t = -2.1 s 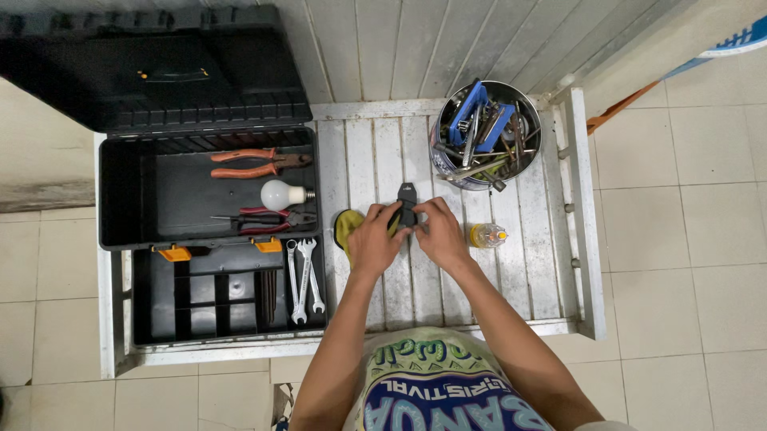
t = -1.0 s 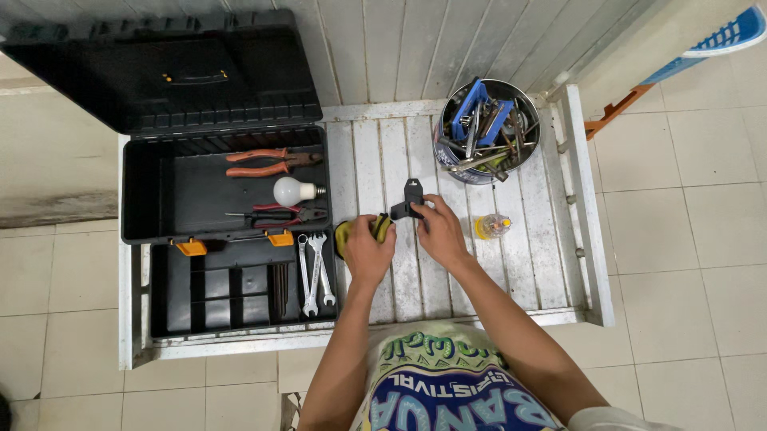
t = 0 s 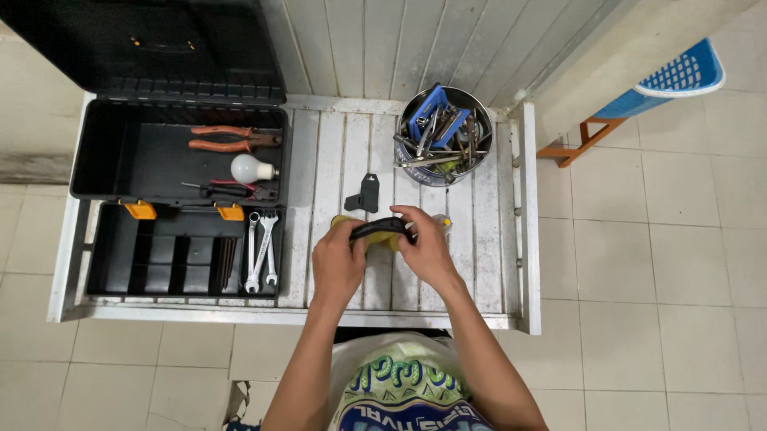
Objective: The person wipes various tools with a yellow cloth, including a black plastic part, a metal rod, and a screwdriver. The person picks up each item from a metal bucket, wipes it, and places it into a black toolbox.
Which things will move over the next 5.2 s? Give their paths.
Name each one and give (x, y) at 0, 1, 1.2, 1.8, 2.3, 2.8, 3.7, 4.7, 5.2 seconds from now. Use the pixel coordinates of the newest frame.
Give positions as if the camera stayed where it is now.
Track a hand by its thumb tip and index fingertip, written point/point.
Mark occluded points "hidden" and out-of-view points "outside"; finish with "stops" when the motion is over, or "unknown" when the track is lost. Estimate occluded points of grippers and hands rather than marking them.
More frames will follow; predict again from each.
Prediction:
yellow cloth with black trim: (374, 233) (392, 239) (391, 227) (408, 206) (411, 199) (409, 202) (347, 232) (332, 223) (354, 189)
thin silver hex key: hidden hidden hidden hidden (428, 163) (464, 185) hidden (403, 190) hidden
left hand: (362, 237)/(362, 225) (402, 219)/(387, 216) (388, 194)/(379, 198) (399, 166)/(390, 172) (395, 165)/(388, 172) (398, 187)/(391, 185) (390, 203)/(392, 185) (370, 205)/(368, 197) (390, 200)/(383, 174)
right hand: (403, 237)/(393, 209) (424, 205)/(415, 190) (448, 182)/(445, 170) (436, 161)/(441, 160) (446, 158)/(450, 158) (452, 180)/(450, 184) (401, 200)/(398, 204) (430, 183)/(424, 184) (405, 191)/(403, 193)

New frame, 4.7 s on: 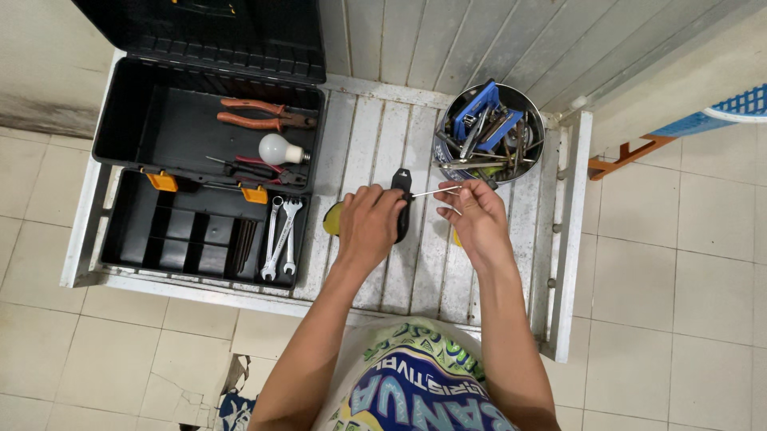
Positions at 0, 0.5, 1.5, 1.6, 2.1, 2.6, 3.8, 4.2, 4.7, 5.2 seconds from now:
yellow cloth with black trim: (360, 217) (390, 187) (389, 182) (405, 186) (393, 224) (387, 227) (397, 199) (390, 207) (307, 236) (320, 235)
thin silver hex key: (435, 192) hidden hidden hidden (436, 224) (435, 192) (424, 217) (405, 196) (412, 193) (414, 200)
left hand: (400, 203)/(399, 195) (425, 202)/(421, 174) (435, 202)/(433, 175) (441, 209)/(437, 181) (427, 209)/(421, 203) (418, 213)/(412, 209) (420, 206)/(413, 200) (376, 181)/(374, 173) (361, 207)/(362, 187) (383, 214)/(379, 194)
right hand: (465, 188)/(458, 188) (438, 193)/(435, 194) (445, 198)/(440, 199) (444, 199)/(438, 201) (438, 203)/(432, 206) (438, 203)/(432, 198) (431, 217)/(428, 220) (421, 207)/(419, 205) (415, 197)/(411, 193) (415, 198)/(412, 195)

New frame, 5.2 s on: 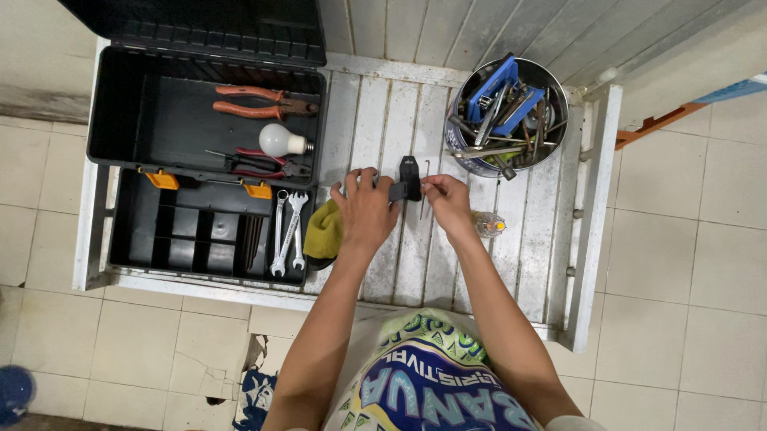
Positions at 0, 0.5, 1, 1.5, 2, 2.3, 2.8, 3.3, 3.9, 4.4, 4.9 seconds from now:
thin silver hex key: (425, 188) (424, 187) (428, 187) (433, 175) (429, 164) (425, 161) (426, 160) (430, 158) (432, 160) (428, 159) (423, 158)
left hand: (394, 206)/(389, 185) (398, 202)/(396, 186) (406, 204)/(407, 188) (409, 205)/(413, 178) (407, 207)/(409, 187) stops
right hand: (427, 186)/(423, 182) (426, 186)/(422, 182) (428, 184)/(426, 181) (431, 174)/(431, 171) (429, 162)/(428, 160) (426, 160)/(426, 158) (426, 161)/(425, 159) (429, 161)/(426, 160) (429, 163)/(428, 161) (428, 161)/(428, 158) (422, 160)/(423, 157)

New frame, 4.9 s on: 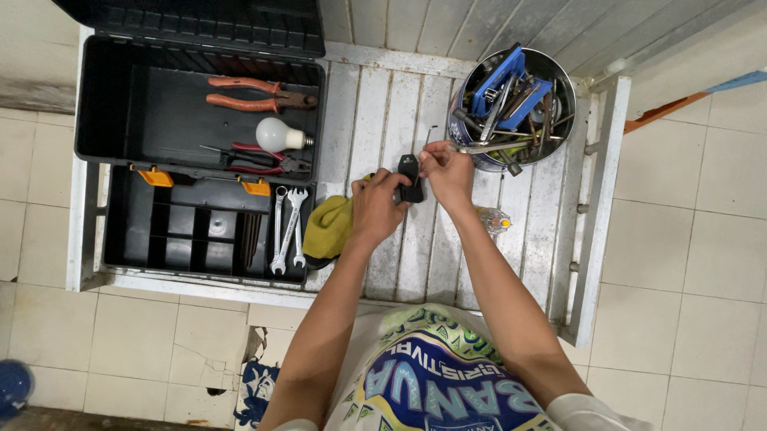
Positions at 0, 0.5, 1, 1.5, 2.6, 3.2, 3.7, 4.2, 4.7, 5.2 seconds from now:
thin silver hex key: (425, 152) (423, 154) (420, 153) (423, 153) (413, 186) (416, 211) (415, 217) stops
silver socket wrench: (497, 146) (497, 146) (497, 146) (497, 146) (497, 146) (497, 146) (497, 146) (491, 153) (492, 154) (516, 146)
left hand: (408, 206)/(408, 186) (408, 207)/(408, 188) (408, 206)/(408, 188) (408, 206)/(406, 187) (409, 206)/(407, 187) (411, 208)/(410, 187) (442, 184)/(444, 153) (467, 167)/(471, 145) (475, 160)/(469, 154) (506, 142)/(505, 121)
right hand: (424, 154)/(425, 151) (421, 152)/(423, 150) (419, 153)/(421, 150) (423, 154)/(424, 150) (415, 173)/(417, 156) (425, 184)/(425, 169) (483, 178)/(486, 162) (506, 166)/(514, 149) (535, 166)/(543, 152) (543, 142)/(548, 128)

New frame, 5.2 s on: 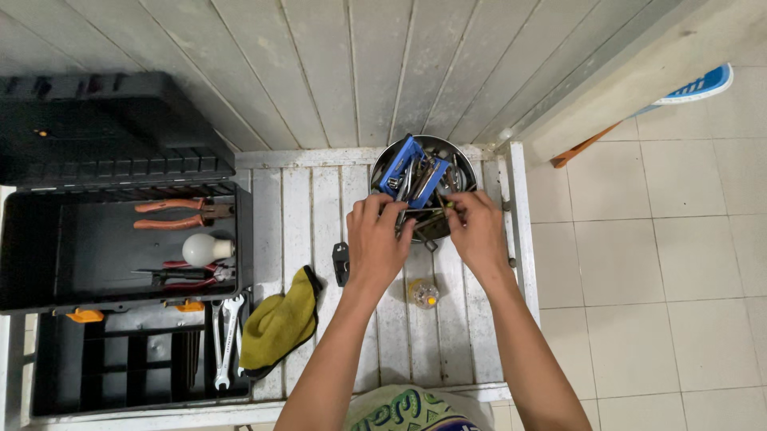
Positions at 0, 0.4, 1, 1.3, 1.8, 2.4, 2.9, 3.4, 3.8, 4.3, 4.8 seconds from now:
yellow cloth with black trim: (278, 326) (278, 326) (278, 326) (278, 326) (278, 326) (276, 314) (230, 347) (177, 338) (94, 372) (72, 378) (35, 385)
dark brown metal rod: hidden hidden (429, 209) (434, 211) (413, 264) (318, 289) (263, 335) (198, 334) (168, 350) (110, 346) (74, 352)
silver socket wrench: (424, 221) (429, 216) (424, 221) (422, 224) (409, 216) stops
left hand: (411, 222)/(404, 205) (416, 229)/(413, 212) (415, 235)/(412, 219) (413, 239)/(411, 218) (347, 282)/(334, 264) (285, 302)/(279, 296) (212, 383)/(204, 341) (135, 342)/(127, 332) (79, 388)/(62, 386) outside outside
right hand: (450, 211)/(451, 199) (446, 221)/(459, 217) (447, 217)/(457, 214) (457, 224)/(462, 222) (429, 274)/(434, 276) (332, 298)/(339, 298) (253, 336)/(250, 335) (236, 342)/(237, 336) (176, 357)/(178, 347) (126, 357)/(128, 348) (102, 364)/(100, 357)

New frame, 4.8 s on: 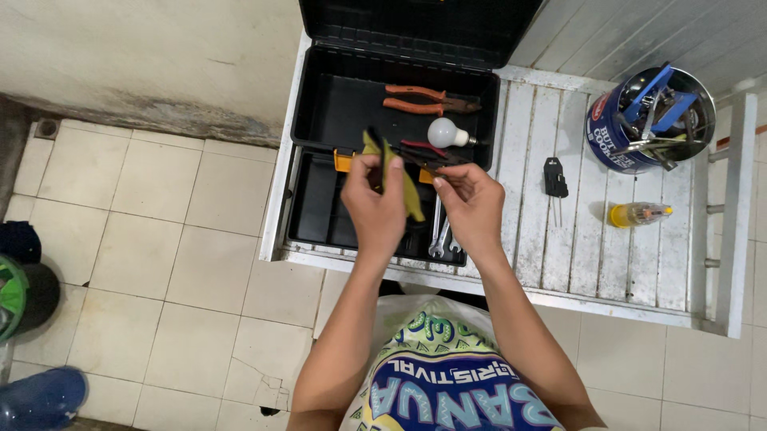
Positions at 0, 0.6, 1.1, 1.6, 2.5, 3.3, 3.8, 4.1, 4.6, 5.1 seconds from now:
yellow cloth with black trim: (393, 177) (379, 185) (373, 170) (398, 187) (425, 183) (376, 187) (358, 196) (349, 186) (391, 183) (393, 173)
dark brown metal rod: (418, 163) (459, 170) (452, 157) (449, 179) hidden hidden hidden (410, 165) (416, 172) (422, 178)
left hand: (397, 160)/(391, 166) (444, 178)/(437, 164) (373, 163)/(374, 150) (441, 184)/(431, 171) (439, 185)/(434, 171) (430, 175)/(425, 157) (418, 166)/(406, 178) (378, 159)/(370, 172) (430, 177)/(423, 155) (409, 177)/(397, 171)
right hand: (437, 180)/(439, 172) (455, 178)/(453, 173) (475, 170)/(474, 169) (451, 185)/(450, 185) (442, 187)/(443, 184) (429, 183)/(429, 179) (424, 174)/(422, 175) (454, 157)/(449, 164) (438, 170)/(436, 175) (421, 188)/(422, 177)

